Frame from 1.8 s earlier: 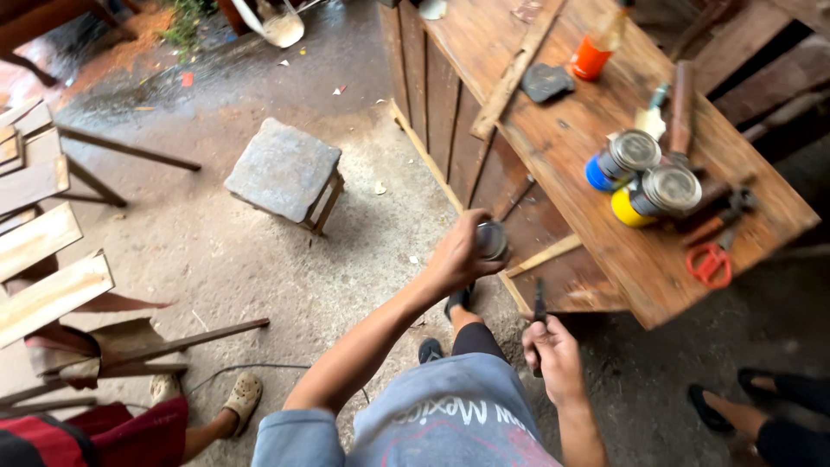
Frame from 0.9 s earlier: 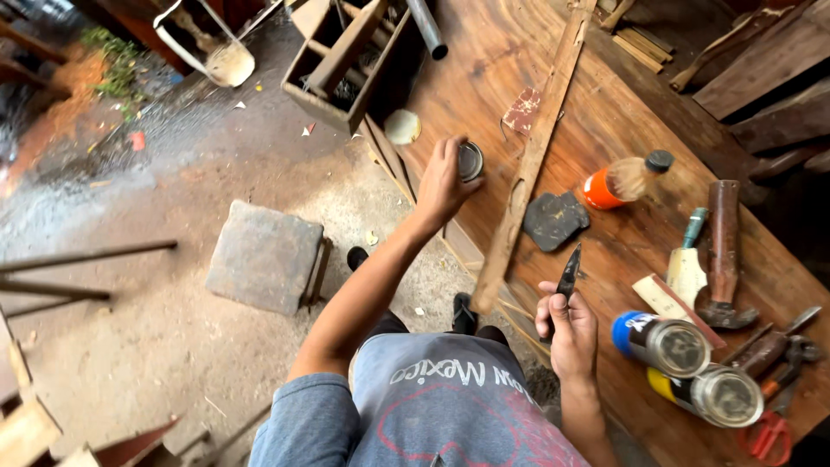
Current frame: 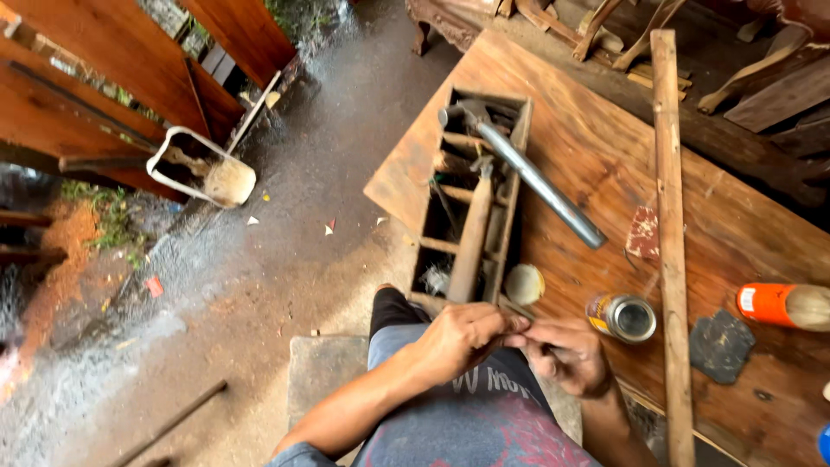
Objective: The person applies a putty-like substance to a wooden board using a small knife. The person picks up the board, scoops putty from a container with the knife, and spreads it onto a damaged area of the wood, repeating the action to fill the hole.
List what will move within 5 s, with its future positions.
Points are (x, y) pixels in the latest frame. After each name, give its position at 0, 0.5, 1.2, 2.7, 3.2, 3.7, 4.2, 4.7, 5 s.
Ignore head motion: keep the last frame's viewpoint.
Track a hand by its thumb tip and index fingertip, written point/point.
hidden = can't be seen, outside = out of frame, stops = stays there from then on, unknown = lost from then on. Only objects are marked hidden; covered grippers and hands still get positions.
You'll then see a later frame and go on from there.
small knife with black handle: (534, 324) (432, 218) (329, 111) outside outside (372, 11) (344, 50) (333, 4) (299, 95)
thin curved wooden board: hidden hidden hidden outside outside outside outside outside (371, 22)
left hand: (520, 341)/(518, 327) (337, 246)/(335, 237) (290, 88)/(285, 79) outside outside outside outside outside outside
right hand: (542, 366)/(522, 340) (341, 276)/(358, 249) (309, 107)/(313, 120) outside outside outside/(380, 18) (334, 38)/(350, 54) outside/(323, 13) (288, 90)/(278, 97)

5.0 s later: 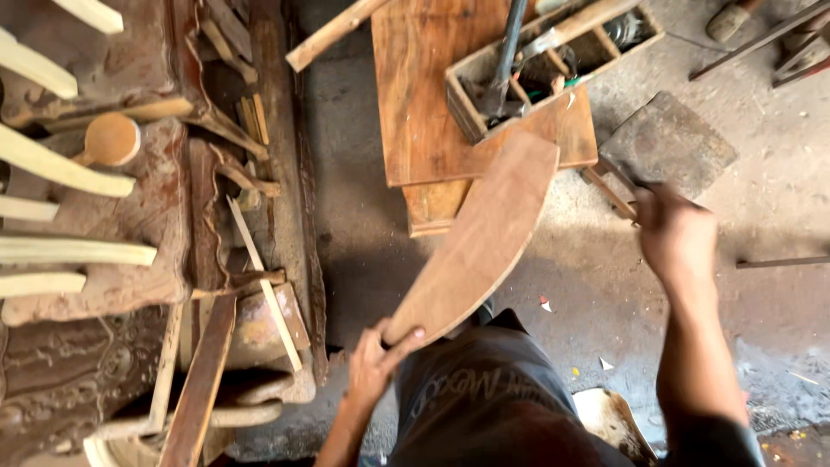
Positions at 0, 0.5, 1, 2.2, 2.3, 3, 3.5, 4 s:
small knife with black handle: (632, 185) (728, 277) outside outside outside outside outside outside
thin curved wooden board: (482, 236) (517, 102) outside outside outside outside outside outside
left hand: (394, 348)/(423, 334) (541, 266)/(548, 255) outside outside outside outside outside outside
right hand: (642, 190)/(648, 203) (708, 284)/(696, 294) (826, 226)/(810, 231) outside outside outside outside outside

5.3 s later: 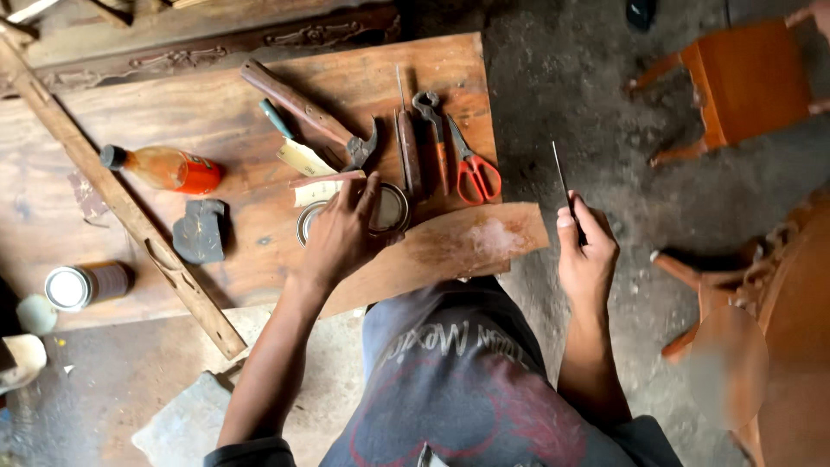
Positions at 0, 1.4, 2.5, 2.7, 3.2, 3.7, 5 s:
small knife with black handle: (567, 192) (554, 206) hidden hidden hidden hidden (493, 229)
round metal can lid: (385, 208) (390, 181) (412, 201) (412, 201) (414, 200) (417, 206) (399, 199)
left hand: (398, 238)/(373, 174) (382, 190)/(377, 158) (404, 221)/(392, 171) (405, 220)/(392, 170) (405, 221)/(394, 169) (408, 228)/(397, 170) (387, 218)/(367, 168)
right hand: (568, 219)/(574, 200) (572, 225)/(581, 203) (454, 241)/(460, 239) (454, 236)/(460, 233) (459, 240)/(462, 238) (456, 226)/(468, 232) (512, 249)/(513, 229)

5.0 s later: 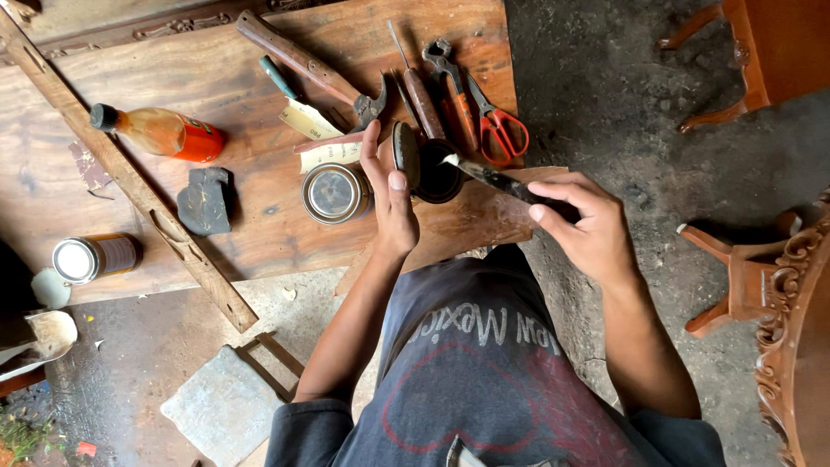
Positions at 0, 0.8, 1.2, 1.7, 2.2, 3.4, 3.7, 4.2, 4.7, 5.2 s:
small knife with black handle: (511, 187) (574, 229) (557, 231) (568, 218) hidden hidden hidden (476, 210) (488, 206) (470, 206)
round metal can lid: (406, 156) (413, 161) (407, 161) (402, 158) (417, 169) (413, 185) (415, 187) (412, 180) (369, 158) (325, 202)
yellow putty can: (437, 173) (437, 173) (437, 173) (437, 173) (446, 185) (437, 188) (437, 190) (441, 192) (399, 174) (399, 174)
left hand: (393, 175)/(371, 124) (404, 181)/(383, 132) (402, 181)/(381, 128) (389, 178)/(373, 122) (416, 193)/(387, 129) (407, 213)/(388, 141) (413, 219)/(390, 145) (410, 208)/(386, 139) (362, 179)/(345, 129) (305, 240)/(299, 174)
right hand: (533, 209)/(534, 186) (589, 243)/(595, 225) (574, 248)/(568, 238) (593, 243)/(587, 224) (478, 199)/(471, 194) (478, 205)/(475, 209) (464, 202)/(463, 202) (477, 204)/(477, 210) (524, 211)/(512, 202) (488, 221)/(482, 206)

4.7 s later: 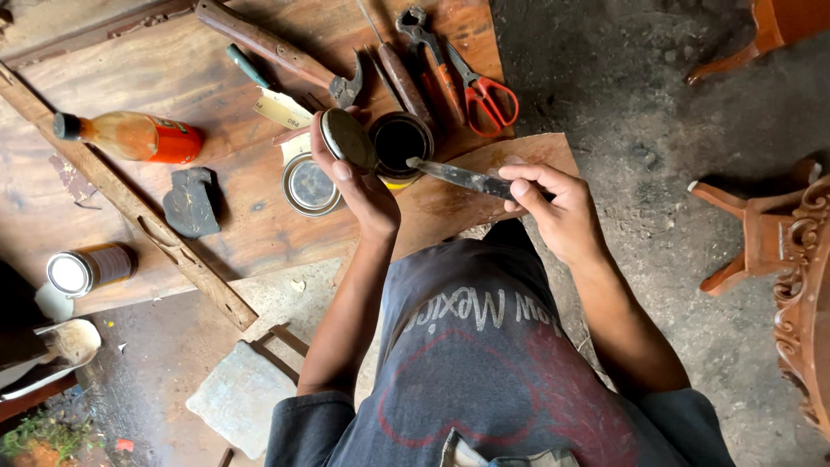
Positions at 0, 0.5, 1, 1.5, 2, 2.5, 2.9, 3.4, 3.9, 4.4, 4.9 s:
small knife with black handle: (477, 182) (458, 183) (440, 182) (436, 184) (435, 187) (431, 170) (574, 191) (560, 190) (573, 173) (631, 149) (596, 161)
round metal can lid: (348, 141) (305, 192) (294, 239) (329, 254) (384, 248) (408, 205) (430, 214) stops
left hand: (337, 165)/(318, 113) (282, 234)/(272, 166) (252, 283)/(268, 207) (303, 292)/(304, 225) (395, 271)/(358, 226) (422, 226)/(387, 183) (442, 238)/(409, 190) (455, 249)/(414, 184) (469, 243)/(412, 179) (456, 243)/(411, 184) (454, 243)/(410, 183)
right hand: (515, 184)/(502, 175) (478, 197)/(471, 182) (461, 206)/(460, 181) (454, 210)/(450, 178) (453, 212)/(449, 186) (452, 196)/(447, 170) (584, 208)/(585, 190) (589, 214)/(574, 194) (608, 200)/(580, 178) (644, 167)/(635, 154) (602, 169)/(606, 169)

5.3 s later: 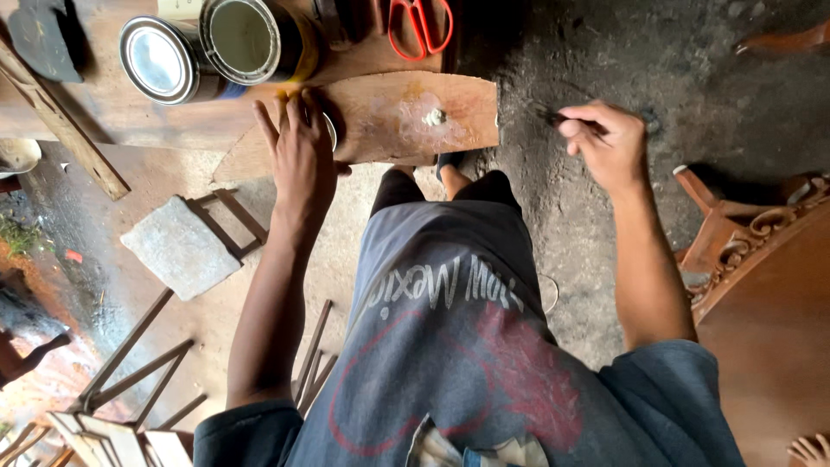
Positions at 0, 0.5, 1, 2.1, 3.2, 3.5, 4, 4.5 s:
small knife with black handle: (565, 121) (567, 113) (546, 118) (535, 117) (311, 238) stops
left hand: (350, 174)/(307, 97) (344, 166)/(305, 89) (346, 165)/(302, 87) (344, 171)/(307, 97) (58, 202)/(160, 85) (52, 207)/(148, 85) (45, 217)/(134, 89) (41, 221)/(123, 91)
right hand: (565, 126)/(565, 117) (574, 117)/(581, 110) (555, 116)/(564, 106) (550, 152)/(545, 134) (332, 247)/(334, 232) (335, 242)/(339, 230) (330, 244)/(333, 231) (330, 248)/(333, 235)

